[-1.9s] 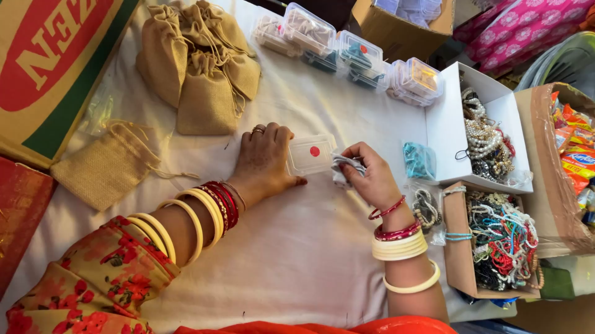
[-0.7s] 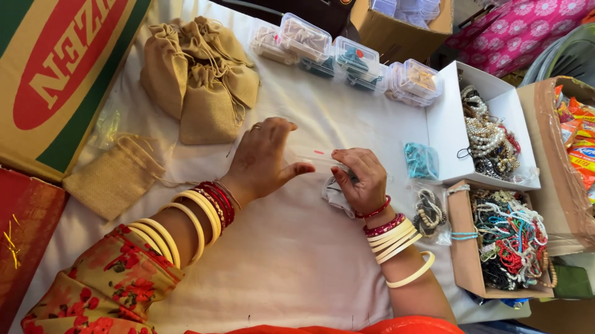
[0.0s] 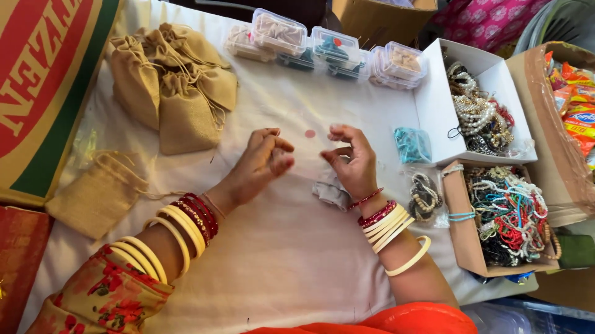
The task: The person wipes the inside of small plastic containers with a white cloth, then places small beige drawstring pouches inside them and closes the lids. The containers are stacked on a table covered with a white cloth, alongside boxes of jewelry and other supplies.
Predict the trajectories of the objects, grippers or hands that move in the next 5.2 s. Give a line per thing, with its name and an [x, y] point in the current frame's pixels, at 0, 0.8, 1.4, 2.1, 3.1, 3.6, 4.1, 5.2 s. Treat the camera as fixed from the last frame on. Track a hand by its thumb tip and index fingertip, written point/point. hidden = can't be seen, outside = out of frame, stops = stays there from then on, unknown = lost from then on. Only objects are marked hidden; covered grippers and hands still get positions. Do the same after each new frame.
clear plastic container with red dot: [307, 158] [299, 155] [317, 150] [316, 154] [305, 171] [307, 184] [307, 177] [294, 136]
white wiping cloth: [330, 191] [337, 162] [301, 178] [308, 183] [326, 177] [324, 156] [339, 156] [360, 145]
left hand: [287, 167]/[285, 151] [292, 192]/[280, 117] [299, 203]/[298, 137] [299, 200]/[310, 144] [300, 210]/[297, 131] [304, 223]/[302, 140] [300, 213]/[285, 128] [291, 186]/[284, 131]
right hand: [322, 154]/[332, 132] [334, 168]/[338, 151] [289, 179]/[291, 170] [304, 194]/[299, 194] [313, 179]/[317, 176] [311, 162]/[317, 153] [330, 153]/[332, 151] [355, 138]/[358, 133]

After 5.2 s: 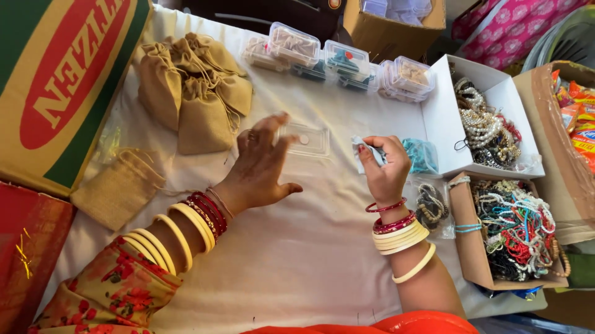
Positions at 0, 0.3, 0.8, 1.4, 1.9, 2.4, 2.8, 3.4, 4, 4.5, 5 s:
clear plastic container with red dot: [303, 142] [306, 167] [310, 171] [321, 159] [310, 158] [307, 141] [304, 146] [304, 148] [301, 147] [299, 147] [296, 153]
white wiping cloth: [366, 153] [377, 145] [327, 154] [352, 157] [320, 140] [296, 151] [336, 132] [335, 134] [332, 132] [321, 139] [285, 164]
left hand: [298, 191]/[294, 137] [301, 186]/[292, 175] [287, 149]/[312, 166] [317, 180]/[318, 164] [312, 180]/[304, 161] [298, 164]/[298, 151] [296, 158]/[291, 140] [287, 146]/[286, 139] [294, 153]/[287, 141] [271, 142]/[280, 138] [272, 134]/[295, 144]
right hand: [362, 146]/[365, 141] [385, 138]/[386, 133] [314, 160]/[317, 150] [349, 150]/[351, 142] [323, 134]/[319, 132] [305, 156]/[302, 145] [333, 133]/[332, 122] [326, 133]/[327, 123] [325, 130]/[324, 121] [311, 153]/[310, 150] [287, 178]/[288, 169]

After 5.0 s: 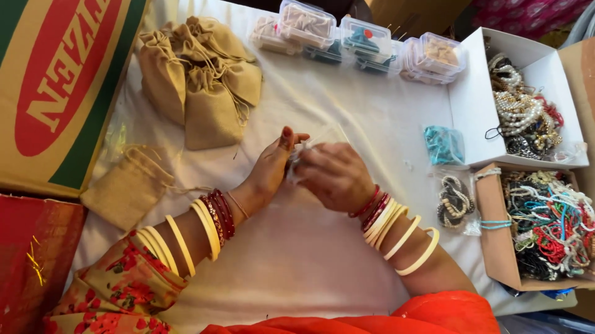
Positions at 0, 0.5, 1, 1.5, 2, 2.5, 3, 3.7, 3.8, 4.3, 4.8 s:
clear plastic container with red dot: [309, 148] [314, 150] [325, 144] [330, 156] [319, 158] [312, 145] [316, 155] [314, 156] [316, 151] [311, 154] [302, 120]
white wiping cloth: [297, 163] [334, 145] [352, 141] [366, 142] [320, 141] [303, 167] [328, 150] [312, 172] [309, 175] [319, 158] [351, 143]
left hand: [283, 129]/[308, 137] [313, 172]/[311, 126] [312, 171]/[316, 134] [320, 194]/[318, 166] [317, 184]/[312, 157] [309, 181]/[309, 129] [314, 187]/[313, 130] [315, 192]/[317, 132] [315, 190]/[318, 132] [314, 189]/[315, 131] [292, 161]/[288, 108]
right hand: [299, 178]/[300, 169] [327, 149]/[330, 146] [351, 129]/[347, 128] [374, 138]/[369, 130] [325, 150]/[322, 145] [308, 156]/[303, 151] [335, 149]/[329, 149] [334, 156]/[327, 153] [319, 164]/[313, 159] [329, 155]/[323, 152] [345, 143]/[344, 140]

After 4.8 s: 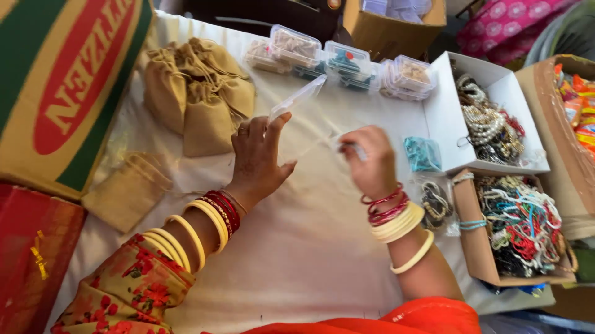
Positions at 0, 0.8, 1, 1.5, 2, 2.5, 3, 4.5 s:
clear plastic container with red dot: [302, 128] [306, 129] [322, 149] [323, 164] [329, 160] [323, 153] [323, 152] [320, 164]
white wiping cloth: [348, 148] [352, 145] [356, 144] [363, 137] [323, 156] [317, 159] [316, 160] [379, 139]
left hand: [293, 168]/[289, 117] [285, 151]/[301, 120] [315, 175]/[304, 130] [312, 197]/[308, 138] [318, 181]/[326, 151] [313, 186]/[315, 140] [315, 179]/[314, 140] [300, 162]/[307, 134]
right hand: [342, 149]/[341, 146] [354, 138]/[355, 133] [359, 137]/[359, 134] [360, 145]/[363, 140] [325, 169]/[324, 166] [316, 169]/[322, 161] [324, 160]/[322, 153] [387, 133]/[388, 124]

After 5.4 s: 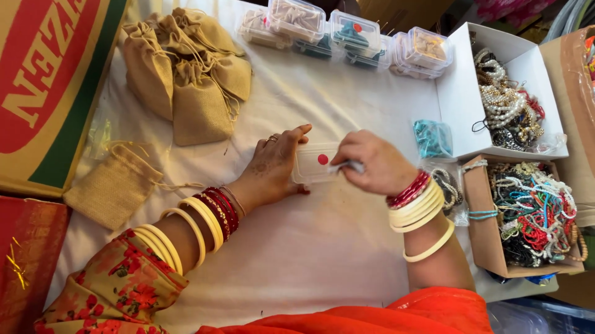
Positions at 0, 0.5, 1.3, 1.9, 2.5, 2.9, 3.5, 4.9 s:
clear plastic container with red dot: [318, 163] [301, 158] [299, 160] [298, 166] [318, 160] [325, 167] [303, 131] [314, 152]
white wiping cloth: [347, 167] [298, 180] [296, 175] [295, 144] [368, 138] [344, 145] [349, 159] [376, 163]
left hand: [308, 196]/[307, 126] [306, 189]/[299, 117] [305, 188]/[293, 113] [304, 188]/[294, 112] [306, 182]/[298, 112] [305, 188]/[320, 130] [301, 156]/[288, 120] [297, 180]/[297, 120]
right hand: [343, 171]/[335, 166] [304, 175]/[298, 173] [303, 174]/[299, 171] [301, 161]/[296, 156] [362, 147]/[355, 141] [342, 148]/[333, 136] [348, 151]/[343, 147] [361, 129]/[374, 136]

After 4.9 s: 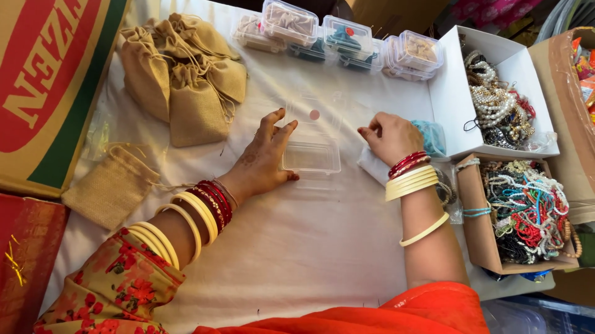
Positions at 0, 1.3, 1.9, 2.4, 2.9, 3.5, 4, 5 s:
clear plastic container with red dot: [311, 150] [302, 139] stops
beige drawstring pouch: [145, 75] [139, 79] [263, 115] [312, 141] [301, 155] [298, 169] [298, 155] [293, 171]
left hand: [298, 180]/[296, 121] [141, 71]/[123, 42] [257, 113]/[241, 91] [296, 160]/[288, 140] [291, 172]/[297, 138] [291, 179]/[298, 156] [290, 158]/[287, 140] [289, 170]/[291, 159]
right hand: [360, 128]/[373, 135] [301, 162]/[297, 127] [294, 169]/[293, 130] [314, 136]/[329, 128] [314, 156]/[309, 143] [300, 186]/[305, 166] [305, 166]/[302, 140] [298, 167]/[305, 161]

